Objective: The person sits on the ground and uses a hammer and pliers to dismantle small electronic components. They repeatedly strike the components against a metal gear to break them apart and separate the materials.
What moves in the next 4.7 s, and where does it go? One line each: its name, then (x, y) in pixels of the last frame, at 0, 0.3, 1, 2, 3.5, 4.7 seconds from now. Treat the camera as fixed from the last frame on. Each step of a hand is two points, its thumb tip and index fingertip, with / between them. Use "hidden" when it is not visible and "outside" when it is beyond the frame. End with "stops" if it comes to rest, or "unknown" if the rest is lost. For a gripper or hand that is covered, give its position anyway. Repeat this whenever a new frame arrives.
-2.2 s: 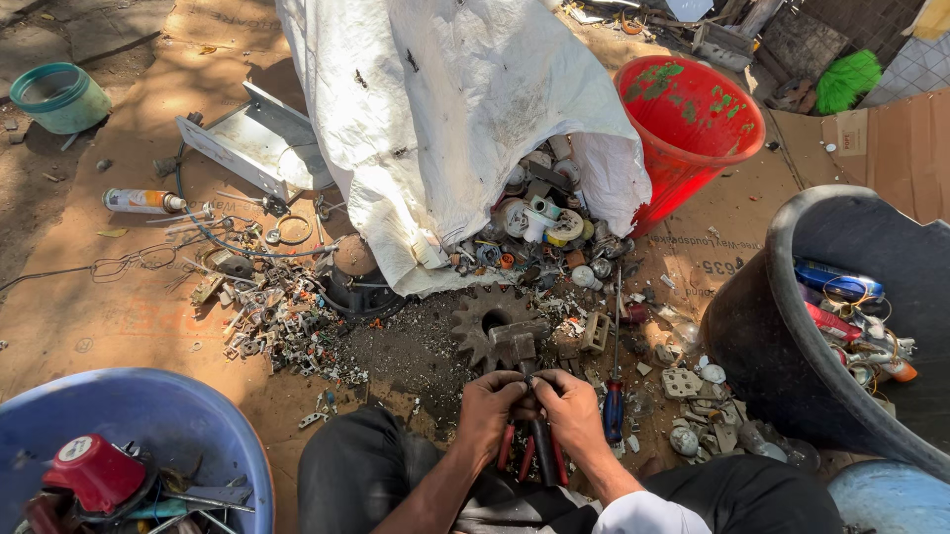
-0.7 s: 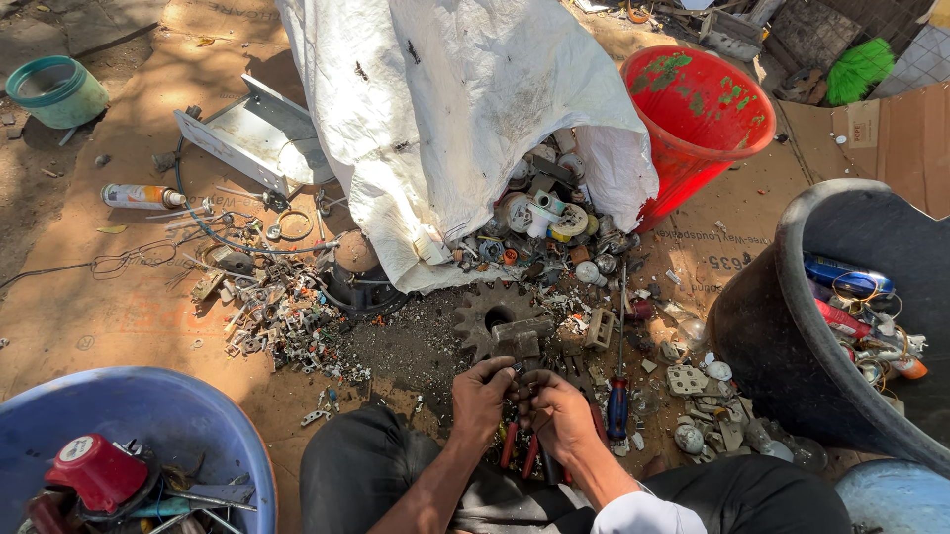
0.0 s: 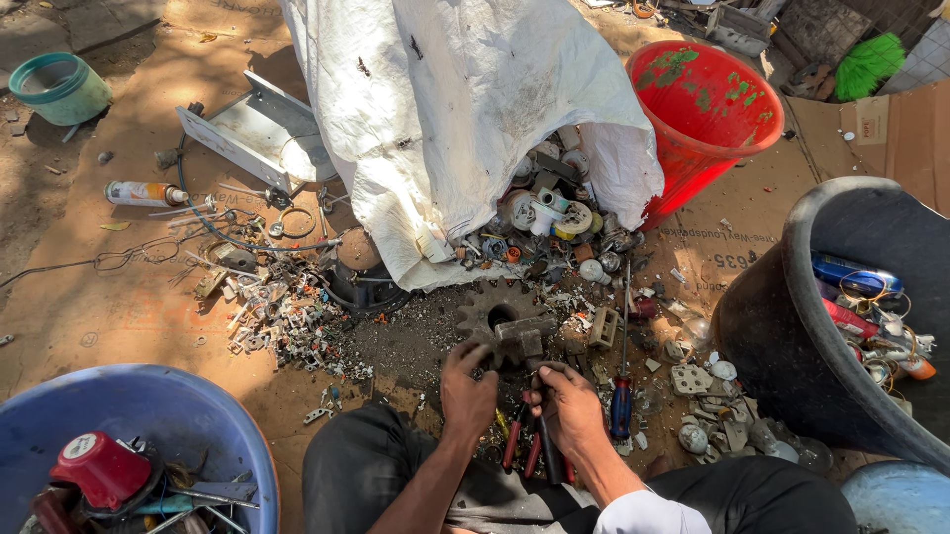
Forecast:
small dark metal component: (488, 360) (510, 371) hidden hidden hidden hidden
left hand: (489, 370)/(491, 345) (504, 367)/(504, 366) (365, 283)/(369, 285) (449, 368)/(451, 360) (457, 329)/(459, 330) (518, 360)/(516, 331)
right hand: (544, 371)/(538, 367) (534, 373)/(526, 367) (523, 376)/(515, 372) (615, 411)/(599, 398) (609, 327)/(625, 308) (530, 350)/(504, 361)

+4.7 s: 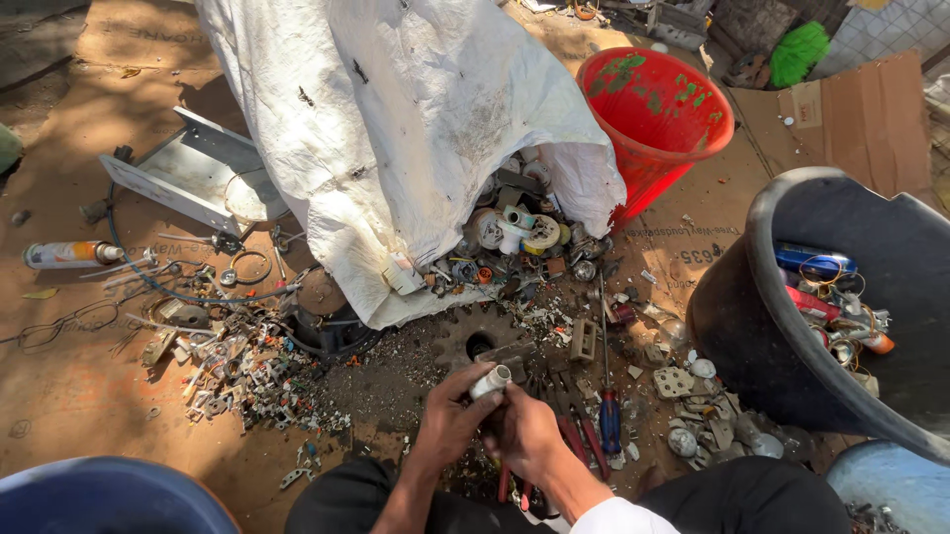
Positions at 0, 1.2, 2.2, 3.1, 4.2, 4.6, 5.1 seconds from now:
white cylindrical bulb holder: (490, 383) (452, 379) (447, 372) (439, 370) (454, 361) (452, 371) (450, 367)
left hand: (498, 396)/(493, 364) (455, 389)/(442, 368) (454, 382)/(438, 363) (441, 376)/(433, 372) (455, 374)/(445, 357) (453, 380)/(442, 370) (453, 379)/(442, 364)
right hand: (509, 380)/(484, 395) (497, 410)/(509, 388) (499, 403)/(516, 378) (501, 399)/(507, 394) (497, 398)/(508, 376) (503, 400)/(514, 380) (499, 408)/(506, 383)

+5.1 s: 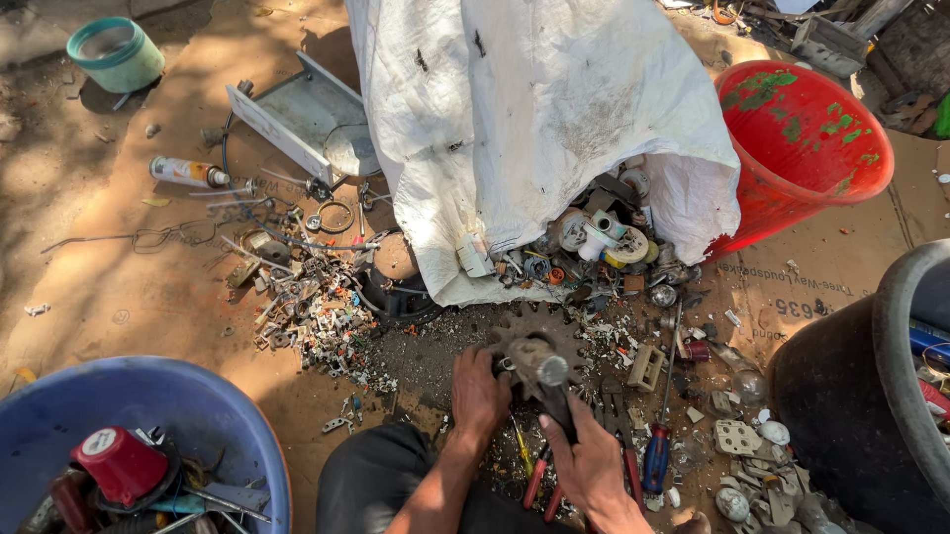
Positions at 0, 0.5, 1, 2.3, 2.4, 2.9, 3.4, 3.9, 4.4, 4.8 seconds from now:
steel hammer with dark handle: (555, 400) (555, 416) (569, 427) stops
white cylindrical bulb holder: (502, 365) (492, 353) (549, 446) hidden hidden hidden hidden hidden hidden hidden
round white holder cap: hidden hidden (476, 400) (481, 403) (532, 414) (792, 468) stops
red bulb holder with white insert: (693, 350) (693, 350) (693, 350) (693, 350) (693, 350) (693, 350) (693, 350) (705, 338) (568, 388) (570, 444)
left hand: (503, 378)/(494, 360) (491, 354)/(487, 342) (540, 447)/(540, 429) (415, 362)/(414, 355) (400, 369)/(401, 363) (638, 426)/(640, 422) (592, 438)/(586, 409) (516, 367)/(508, 349) (566, 403)/(569, 372) (569, 436)/(566, 439)
right hand: (548, 421)/(559, 396) (555, 426)/(546, 433) (558, 448)/(557, 425) (487, 457)/(474, 419) (454, 415)/(449, 387) (740, 464)/(738, 442) (758, 407)/(749, 397) (716, 340)/(721, 332) (592, 397)/(596, 372) (591, 430)/(575, 449)

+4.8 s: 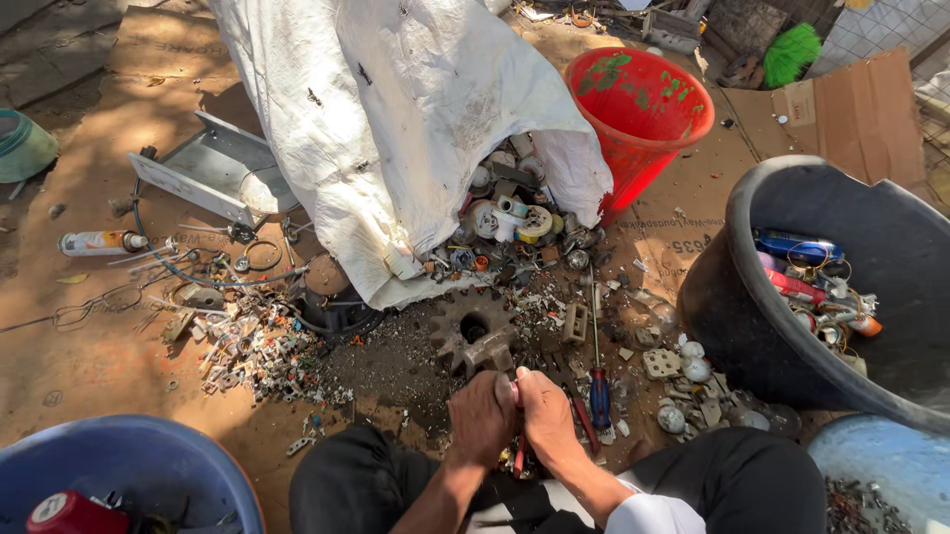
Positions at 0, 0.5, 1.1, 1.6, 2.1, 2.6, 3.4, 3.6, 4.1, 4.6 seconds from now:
red bulb holder with white insert: (514, 392) (510, 392) (506, 393) (526, 394) (536, 398) (559, 396) (547, 399) (544, 400) (540, 407) (488, 391)
dark red holder collar: hidden hidden hidden (479, 390) (473, 378) (452, 357) (420, 365) (441, 373) (447, 369) (471, 389)
left hand: (503, 377)/(503, 383) (505, 397)/(521, 401) (484, 368)/(486, 399) (473, 365)/(484, 378) (464, 356)/(468, 367) (457, 369)/(449, 348) (440, 362)/(429, 362) (426, 358)/(431, 353) (426, 358)/(437, 355) (459, 375)/(468, 371)
right hand: (524, 371)/(516, 393) (505, 426)/(493, 412) (517, 422)/(502, 408) (538, 403)/(527, 378) (543, 382)/(527, 382) (556, 374)/(550, 378) (542, 375)/(536, 380) (540, 377)/(533, 383) (531, 384)/(526, 387) (483, 399)/(490, 385)

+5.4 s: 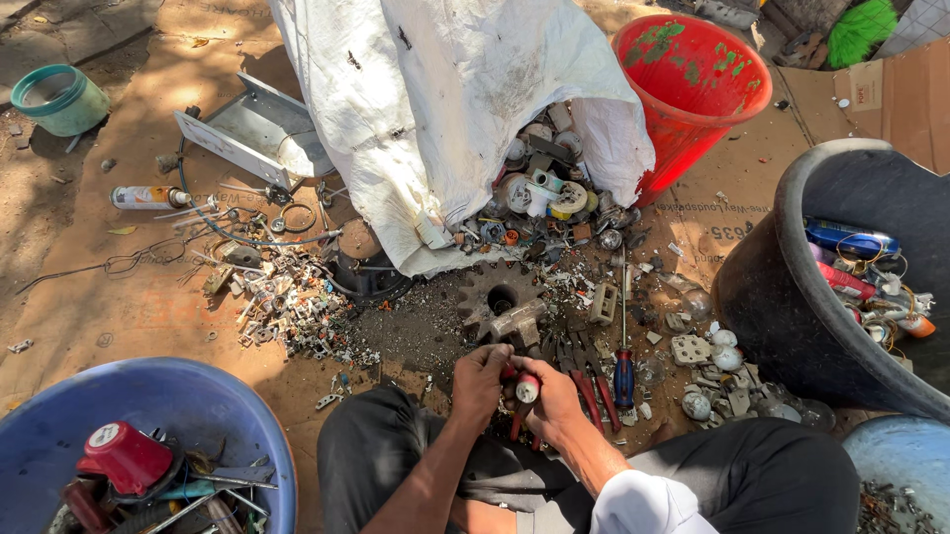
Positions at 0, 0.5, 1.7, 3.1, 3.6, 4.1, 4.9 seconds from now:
red bulb holder with white insert: (527, 389) (516, 402) (527, 400) hidden hidden (489, 384) hidden
dark red holder collar: (505, 366) (509, 365) hidden (462, 413) stops
left hand: (504, 346)/(513, 355) (505, 345)/(513, 347) (510, 367)/(519, 353) (441, 308)/(448, 309) (442, 295)/(450, 298) (424, 290)/(434, 294) (418, 286)/(429, 288)
right hand: (526, 358)/(512, 361) (515, 368)/(509, 363) (514, 374)/(500, 369) (491, 389)/(490, 378) (482, 360)/(480, 353) (477, 356)/(473, 348) (494, 373)/(492, 372)

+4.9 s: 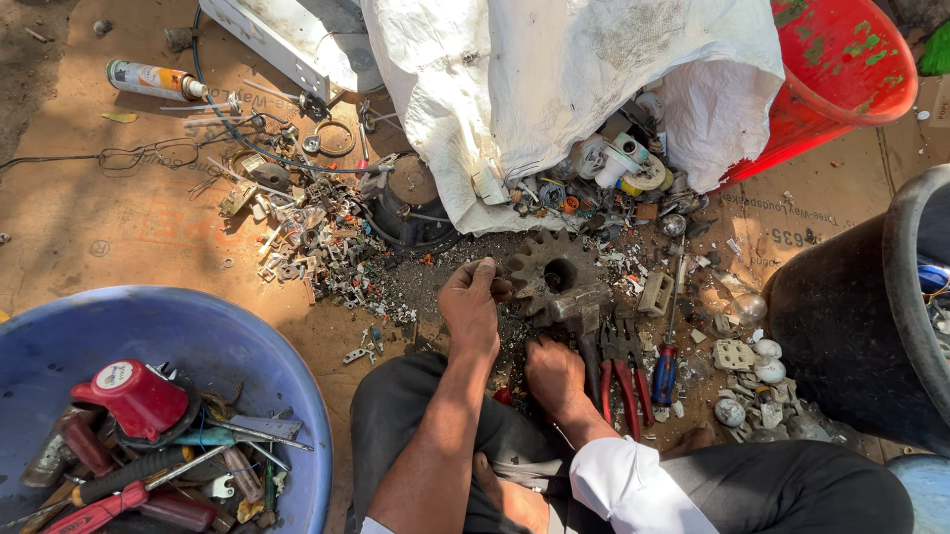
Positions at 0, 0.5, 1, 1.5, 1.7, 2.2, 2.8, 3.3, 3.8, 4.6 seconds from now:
left hand: (486, 262)/(496, 265) (488, 262)/(496, 265) (489, 263)/(498, 266) (491, 260)/(499, 264) (495, 262)/(501, 265) (508, 269)/(512, 271) (533, 312)/(536, 316) (554, 339)/(561, 339) (515, 310)/(518, 306) (520, 317)/(512, 301)
right hand: (536, 359)/(534, 358) (538, 353)/(537, 355) (536, 359)/(537, 363) (538, 360)/(535, 344) (535, 370)/(541, 370) (718, 412)/(712, 396) outside (550, 397)/(556, 367) (568, 373)/(578, 365) (579, 360)/(585, 339)

